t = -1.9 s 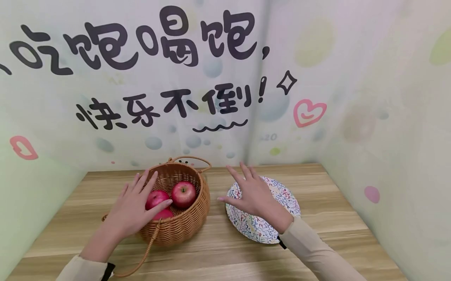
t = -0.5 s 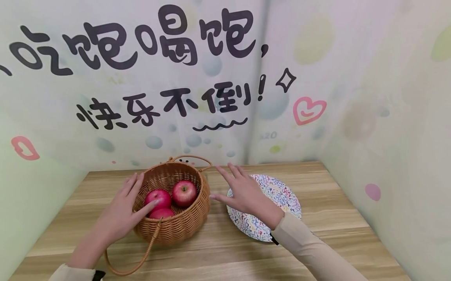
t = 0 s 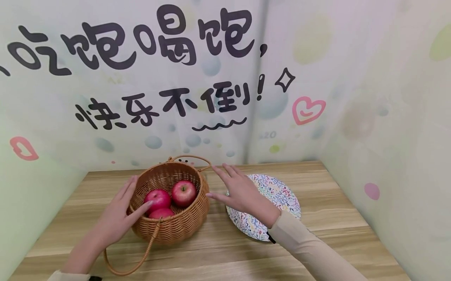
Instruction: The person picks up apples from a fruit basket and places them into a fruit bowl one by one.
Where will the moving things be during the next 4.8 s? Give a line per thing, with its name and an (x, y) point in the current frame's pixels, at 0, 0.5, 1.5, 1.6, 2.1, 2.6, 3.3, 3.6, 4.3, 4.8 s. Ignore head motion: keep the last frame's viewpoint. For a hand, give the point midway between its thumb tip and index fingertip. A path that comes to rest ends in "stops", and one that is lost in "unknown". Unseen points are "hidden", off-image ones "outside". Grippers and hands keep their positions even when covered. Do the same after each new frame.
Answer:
right hand: (209, 179) (206, 179) (200, 179) (199, 179) (192, 177) (187, 176) (181, 175) (179, 176) (174, 176) (171, 175)

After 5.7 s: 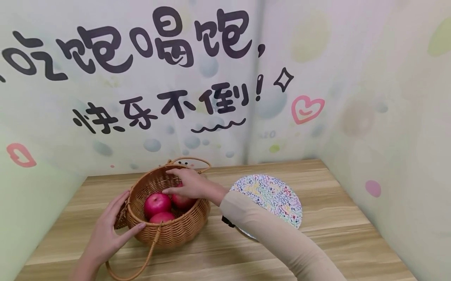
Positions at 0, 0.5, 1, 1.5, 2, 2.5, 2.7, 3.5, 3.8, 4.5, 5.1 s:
right hand: (165, 180) (163, 183) (162, 185) (162, 186) (163, 186) (165, 188) (168, 191) (170, 193) (169, 196) stops

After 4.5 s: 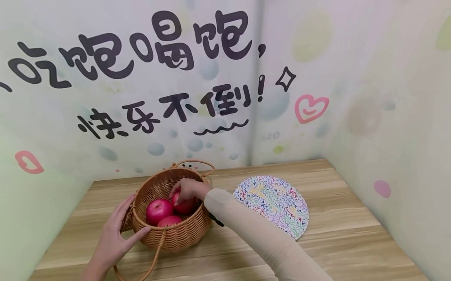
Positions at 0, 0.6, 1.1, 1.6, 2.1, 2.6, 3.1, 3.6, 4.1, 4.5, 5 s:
red apple: (184, 201) (183, 200) (180, 197) (174, 193) (171, 192) (168, 189) (166, 189) (166, 188) (166, 187) (167, 184) (169, 182)
right hand: (172, 202) (172, 201) (170, 196) (166, 190) (166, 186) (163, 188) (162, 188) (161, 185) (161, 184) (162, 182) (164, 180)

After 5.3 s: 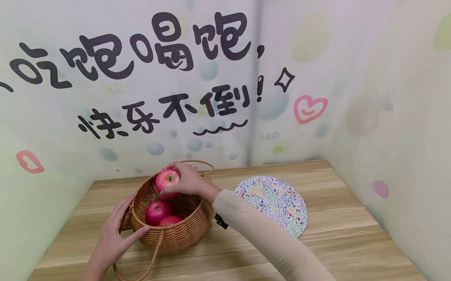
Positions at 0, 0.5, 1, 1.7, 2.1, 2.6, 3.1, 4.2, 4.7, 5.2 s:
red apple: (168, 182) (169, 182) (171, 182) (173, 183) (175, 184) (177, 185) (179, 184) (184, 183) (191, 181) (195, 179)
right hand: (164, 180) (164, 181) (167, 180) (168, 182) (169, 181) (172, 182) (173, 182) (178, 181) (185, 178) (190, 176)

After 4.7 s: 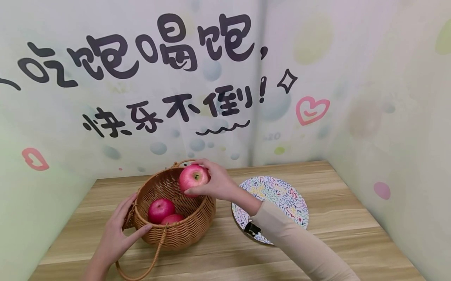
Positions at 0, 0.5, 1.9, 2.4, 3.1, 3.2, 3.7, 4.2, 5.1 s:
red apple: (194, 180) (198, 178) (213, 174) (217, 174) (222, 175) (223, 175) (226, 175) (228, 175) (232, 177)
right hand: (188, 177) (192, 175) (207, 171) (211, 170) (217, 171) (218, 171) (221, 172) (223, 171) (227, 172)

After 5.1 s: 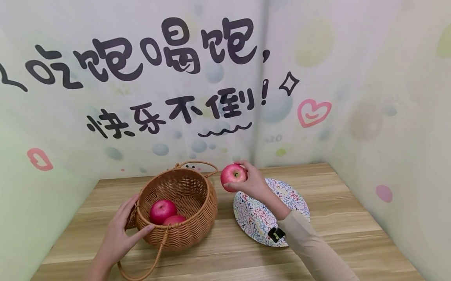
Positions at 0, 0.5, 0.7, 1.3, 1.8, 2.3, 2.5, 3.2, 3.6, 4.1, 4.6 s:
red apple: (233, 178) (236, 179) (238, 179) (240, 181) (241, 182) (243, 182) (243, 183) (245, 185) (246, 187) (247, 189) (249, 190)
right hand: (229, 174) (232, 175) (234, 175) (236, 177) (237, 177) (239, 179) (239, 179) (241, 181) (242, 183) stops

